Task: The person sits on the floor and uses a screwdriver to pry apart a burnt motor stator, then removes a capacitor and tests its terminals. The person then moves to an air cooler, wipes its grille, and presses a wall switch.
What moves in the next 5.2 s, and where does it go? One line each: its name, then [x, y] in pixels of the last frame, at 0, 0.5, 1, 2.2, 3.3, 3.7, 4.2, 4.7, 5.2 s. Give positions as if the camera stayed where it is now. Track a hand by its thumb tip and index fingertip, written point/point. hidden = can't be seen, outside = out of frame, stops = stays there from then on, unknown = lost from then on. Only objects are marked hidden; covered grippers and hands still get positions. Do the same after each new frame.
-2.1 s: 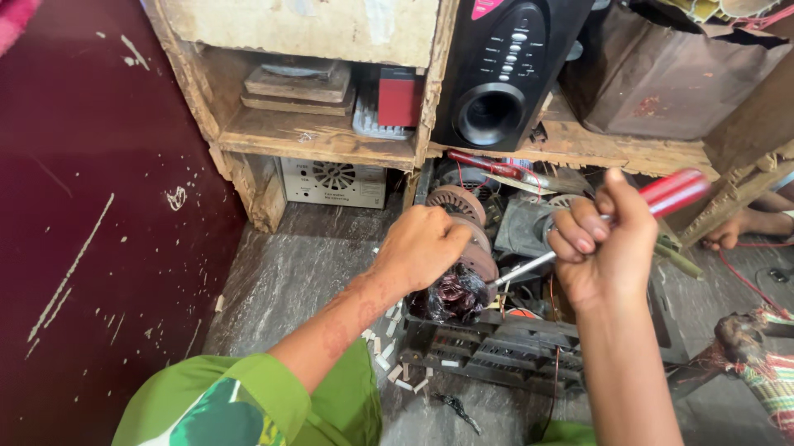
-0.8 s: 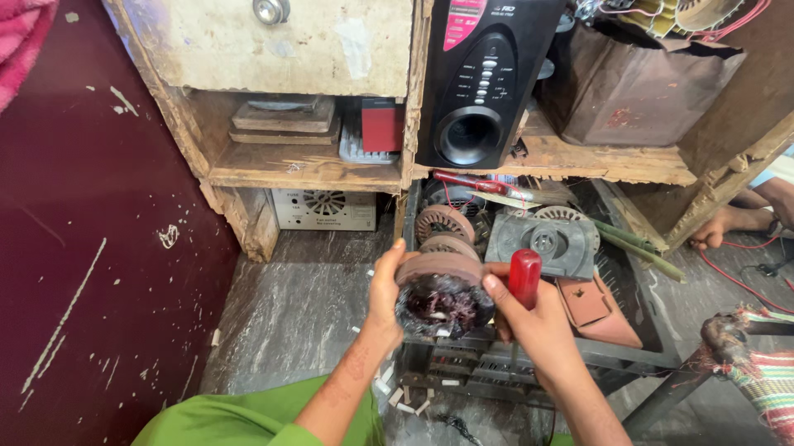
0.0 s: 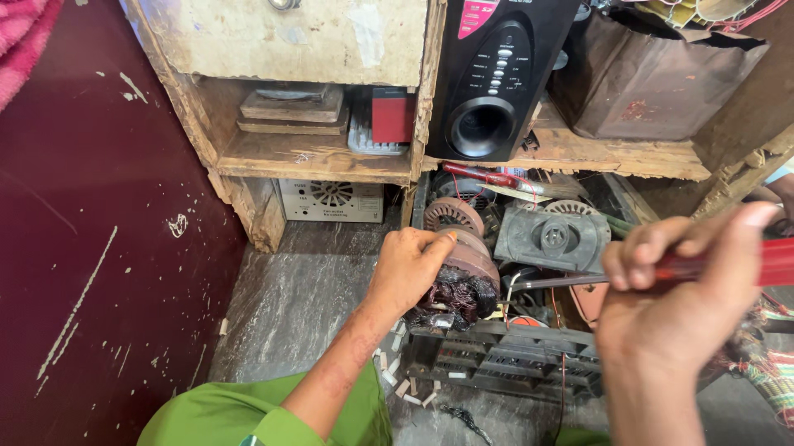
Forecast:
red-handled screwdriver: [664, 270] [637, 277] [667, 311] [541, 309] [529, 310] [526, 309] [525, 305] [527, 305] [541, 302]
burnt motor stator: [460, 282] [443, 289] [445, 290] [419, 201] [490, 221] stops
left hand: [452, 236]/[447, 242] [421, 237]/[407, 266] [413, 239]/[398, 269] [342, 176]/[355, 179] [472, 316]/[462, 290] [475, 335]/[475, 313] [456, 340]/[464, 325] [461, 338]/[465, 324] [465, 319]/[468, 316]
right hand: [768, 225]/[688, 265] [700, 235]/[638, 270] [712, 271]/[668, 296] [543, 278]/[546, 310] [526, 281]/[533, 314] [519, 279]/[532, 314] [519, 278]/[534, 315] [521, 277]/[537, 311] [548, 274]/[543, 300]

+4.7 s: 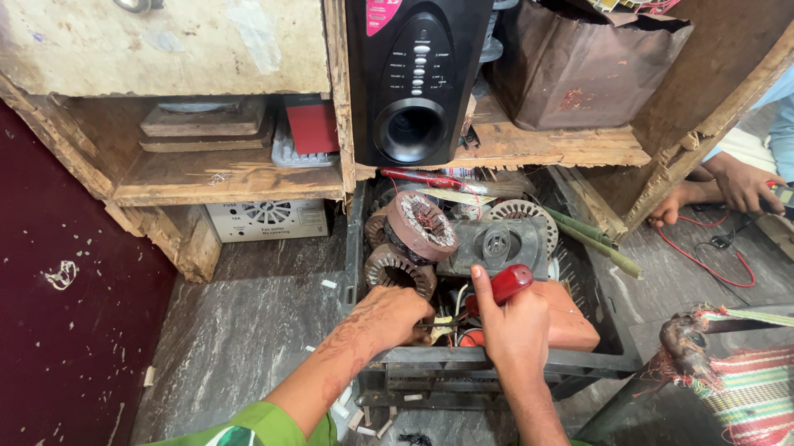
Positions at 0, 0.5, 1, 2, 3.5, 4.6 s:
red-handled screwdriver: [484, 299] [497, 295] [496, 296] [497, 296] [444, 291] [517, 401]
small metal motor with red wires: [434, 328] [433, 324] [432, 323] [432, 320] [426, 332] [453, 339]
empty slotted stator ring: [399, 273] [399, 273] [399, 273] [399, 273] [403, 253] [387, 282]
left hand: [422, 339]/[425, 325] [425, 319]/[429, 315] [434, 331]/[430, 297] [434, 329]/[409, 301] [434, 269]/[415, 267] [428, 311]/[421, 271]
right hand: [475, 271]/[494, 303] [501, 265]/[499, 292] [496, 268]/[501, 293] [501, 266]/[500, 295] [457, 305]/[472, 306] [481, 333]/[492, 341]

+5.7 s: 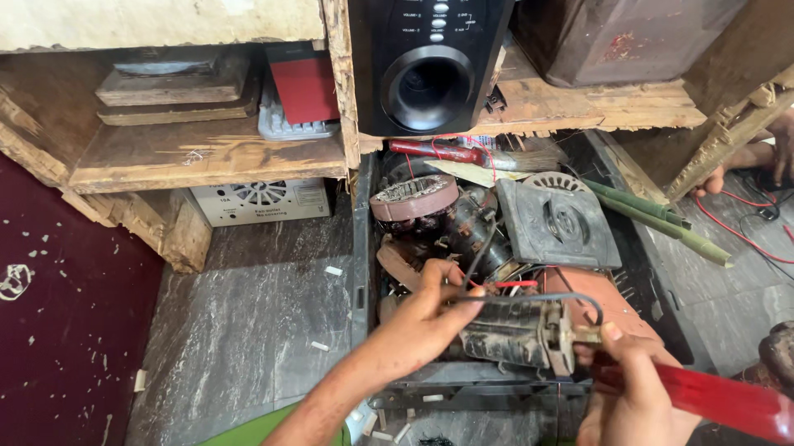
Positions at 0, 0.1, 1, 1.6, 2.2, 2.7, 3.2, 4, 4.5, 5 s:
red-handled screwdriver: [676, 389] [679, 381] [574, 406] [526, 417] [722, 337] [496, 347] [606, 390] [593, 412] [628, 395] [594, 379]
small metal motor with red wires: [515, 333] [517, 331] [489, 377] [460, 385] [447, 336] [445, 406] [446, 390] [430, 400] [416, 390] [421, 381]
left hand: [475, 302]/[460, 287] [491, 288]/[476, 280] [476, 353]/[443, 302] [452, 362]/[438, 317] [492, 367]/[449, 282] [446, 409]/[452, 382] [467, 410]/[455, 342] [446, 401]/[415, 334] [430, 402]/[395, 352] [428, 397]/[394, 346]
right hand: [612, 335]/[607, 354] [615, 329]/[610, 349] [591, 406]/[578, 424] [489, 393]/[475, 390] outside/[766, 241] [466, 349]/[476, 341] [605, 341]/[587, 336] [599, 365]/[569, 369] [709, 386]/[628, 365] [684, 383]/[599, 352]

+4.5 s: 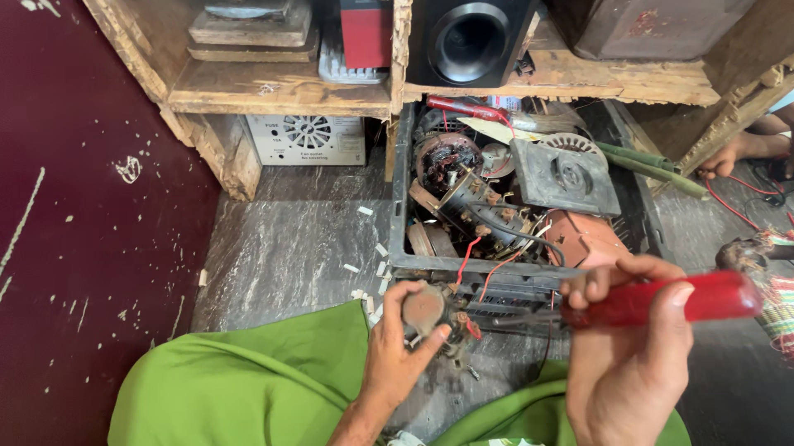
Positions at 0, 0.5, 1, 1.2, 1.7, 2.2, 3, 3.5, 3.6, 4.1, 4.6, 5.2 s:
red-handled screwdriver: [620, 307] [593, 294] [578, 283] [572, 279] [583, 298] [578, 300] [581, 285] [596, 277] [578, 276] [541, 265] [539, 287] [501, 275]
small metal motor with red wires: [434, 320] [439, 314] [446, 315] [447, 315] [449, 314] [452, 313] [450, 311] [451, 319] [450, 319] [448, 310] [458, 330] [456, 327]
left hand: [446, 330]/[418, 288] [444, 327]/[417, 284] [451, 327]/[440, 284] [453, 327]/[445, 283] [458, 327]/[446, 280] [459, 326]/[447, 277] [460, 323]/[446, 279] [463, 333]/[438, 304] [461, 333]/[436, 303] [459, 325]/[427, 284] [480, 319]/[474, 274] [485, 298]/[486, 285]
right hand: [687, 295]/[623, 286] [667, 292]/[600, 275] [623, 273]/[576, 261] [608, 257]/[582, 254] [603, 265]/[607, 268] [593, 270]/[602, 273] [561, 241]/[567, 275] [577, 242]/[587, 275] [556, 256]/[572, 279] [533, 232]/[583, 198] [567, 295]/[587, 280] [510, 265]/[515, 235]

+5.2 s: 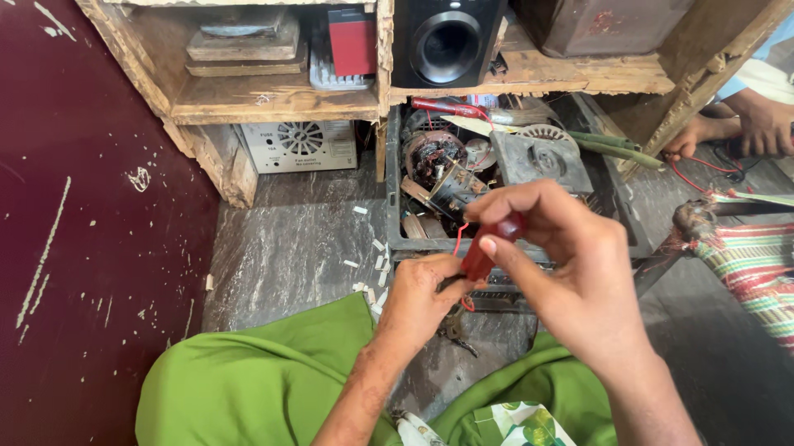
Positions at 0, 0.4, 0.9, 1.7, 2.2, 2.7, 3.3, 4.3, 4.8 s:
red-handled screwdriver: [486, 251] [518, 245] [515, 250] [536, 245] [545, 249] [554, 250] stops
small metal motor with red wires: [452, 312] [455, 312] [463, 311] [467, 310] [478, 311] [480, 312] [477, 313] stops
left hand: [476, 282]/[476, 271] [475, 279]/[476, 265] [476, 282]/[485, 263] [490, 277]/[493, 259] [497, 280]/[502, 261] [512, 277]/[516, 260] [507, 279]/[511, 263] [503, 283]/[522, 269] [505, 282]/[521, 267]
right hand: [493, 242]/[495, 215] [502, 232]/[519, 200] [481, 234]/[510, 211] [557, 201]/[568, 190] [577, 204]/[582, 168] [579, 212]/[584, 179] [571, 216]/[577, 184] [577, 215]/[605, 184] [568, 219]/[592, 193]

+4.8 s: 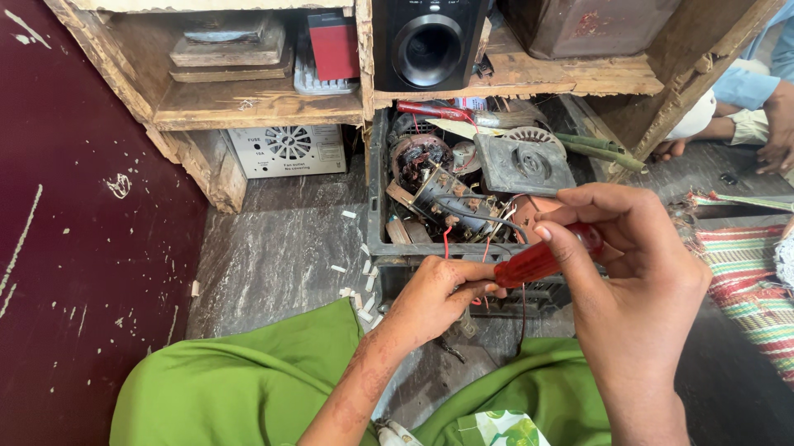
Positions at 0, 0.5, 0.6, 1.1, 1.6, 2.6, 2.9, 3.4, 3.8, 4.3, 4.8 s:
red-handled screwdriver: [536, 260] [530, 271] [534, 265] [539, 256] [556, 278] [549, 300] [547, 307] [533, 292] [527, 291] [504, 296] [494, 290]
small metal motor with red wires: [462, 322] [459, 324] [457, 324] [459, 318] [431, 307] [428, 298] [435, 306] stops
left hand: [492, 287]/[508, 272] [491, 288]/[495, 277] [492, 287]/[494, 275] [493, 288]/[492, 276] [458, 315]/[415, 274] [448, 311]/[406, 271] [449, 313]/[409, 275] [452, 310]/[414, 273] stops
right hand: [548, 224]/[571, 197] [564, 214]/[583, 202] [574, 205]/[591, 187] [594, 204]/[580, 195] [649, 232]/[609, 249] [462, 297]/[465, 308] [634, 283]/[615, 289] [606, 231]/[610, 248] [587, 236]/[598, 250] [551, 249]/[578, 258] [573, 232]/[554, 260]

